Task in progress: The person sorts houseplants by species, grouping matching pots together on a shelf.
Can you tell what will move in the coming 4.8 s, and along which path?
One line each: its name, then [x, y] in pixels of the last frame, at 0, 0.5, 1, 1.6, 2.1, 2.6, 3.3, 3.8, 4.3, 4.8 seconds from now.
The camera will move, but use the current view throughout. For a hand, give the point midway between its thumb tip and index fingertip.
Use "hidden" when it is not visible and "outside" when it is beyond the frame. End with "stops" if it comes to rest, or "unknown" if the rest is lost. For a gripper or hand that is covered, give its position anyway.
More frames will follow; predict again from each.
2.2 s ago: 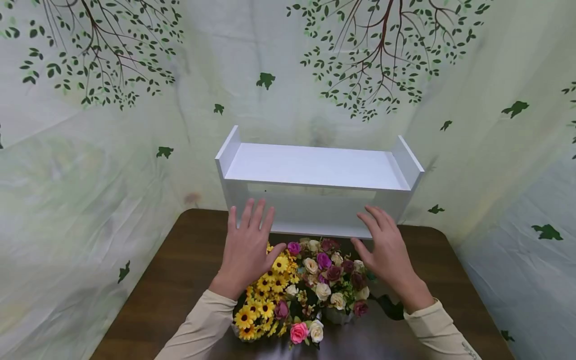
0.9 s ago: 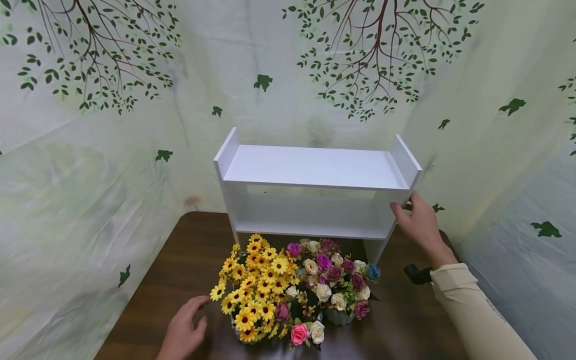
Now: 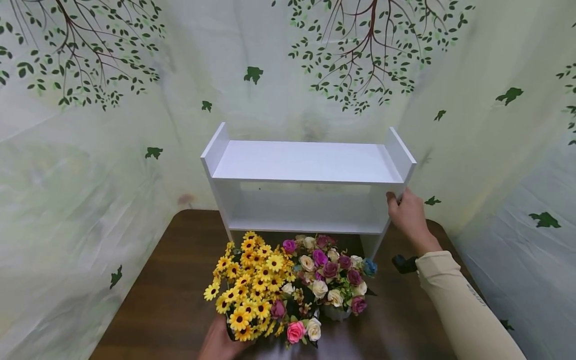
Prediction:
white pot of yellow sunflowers: [244, 314] [243, 315] [226, 307] [204, 277] [225, 180] [286, 114] [351, 127] [370, 133] [379, 131] [386, 129]
left hand: [244, 317] [243, 312] [218, 310] [205, 280] [227, 191] [277, 131] [334, 138] [354, 142] [365, 140] [370, 137]

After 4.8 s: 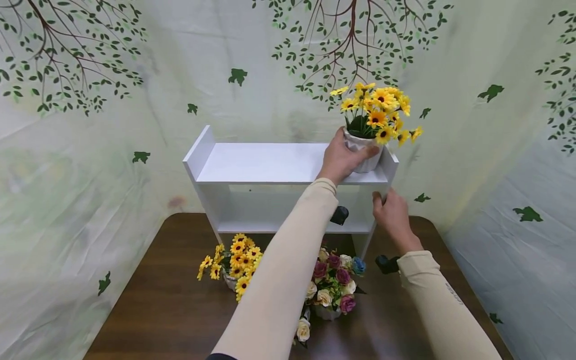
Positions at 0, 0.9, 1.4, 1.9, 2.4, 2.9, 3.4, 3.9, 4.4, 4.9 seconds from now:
left hand: [354, 136] [254, 213] [199, 251] [183, 289] [210, 287] [226, 285] [222, 280] [224, 282] stops

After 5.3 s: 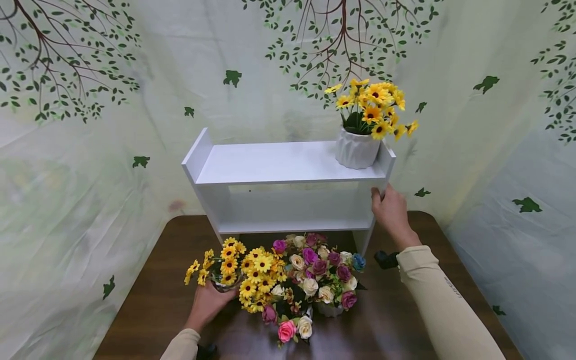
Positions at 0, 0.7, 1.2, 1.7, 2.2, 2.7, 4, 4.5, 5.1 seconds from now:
white sunflower pot with twine: [222, 267] [184, 255] [178, 248] [172, 229] [165, 180] [202, 128] [277, 114] [298, 123] [305, 125]
left hand: [220, 285] [177, 268] [171, 258] [162, 238] [162, 196] [195, 143] [266, 124] [289, 131] [295, 135]

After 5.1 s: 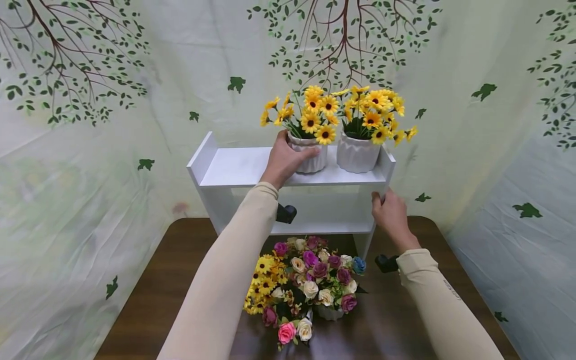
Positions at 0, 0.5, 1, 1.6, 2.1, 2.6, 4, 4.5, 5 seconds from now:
white pot of yellow sunflowers: [263, 283] [263, 283] [263, 283] [263, 283] [263, 283] [263, 283] hidden hidden [247, 282]
left hand: [297, 139] [298, 139] [283, 144] [252, 208] [221, 264] [228, 291] unknown

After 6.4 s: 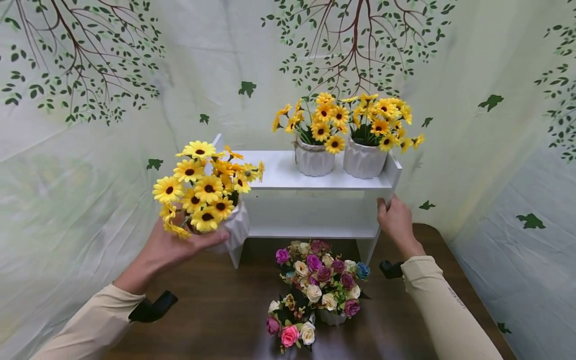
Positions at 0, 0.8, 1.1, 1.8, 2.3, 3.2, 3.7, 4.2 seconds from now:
white pot of yellow sunflowers: [208, 200] [227, 119] [239, 100] [255, 124] [260, 129] [263, 132] stops
left hand: [214, 210] [231, 137] [239, 119] [253, 135] [255, 142] [259, 144] [251, 157] [266, 252]

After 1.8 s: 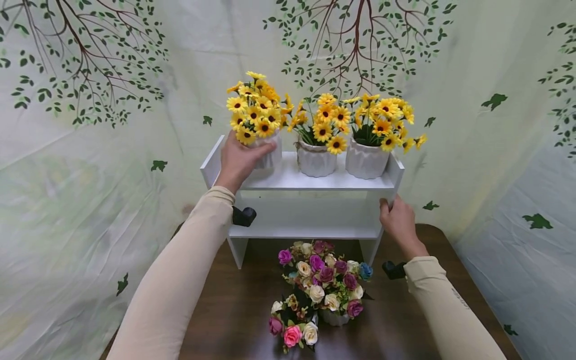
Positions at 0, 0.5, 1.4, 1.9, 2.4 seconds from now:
left hand: [256, 136] [258, 142] [262, 145] [253, 158] [268, 252]

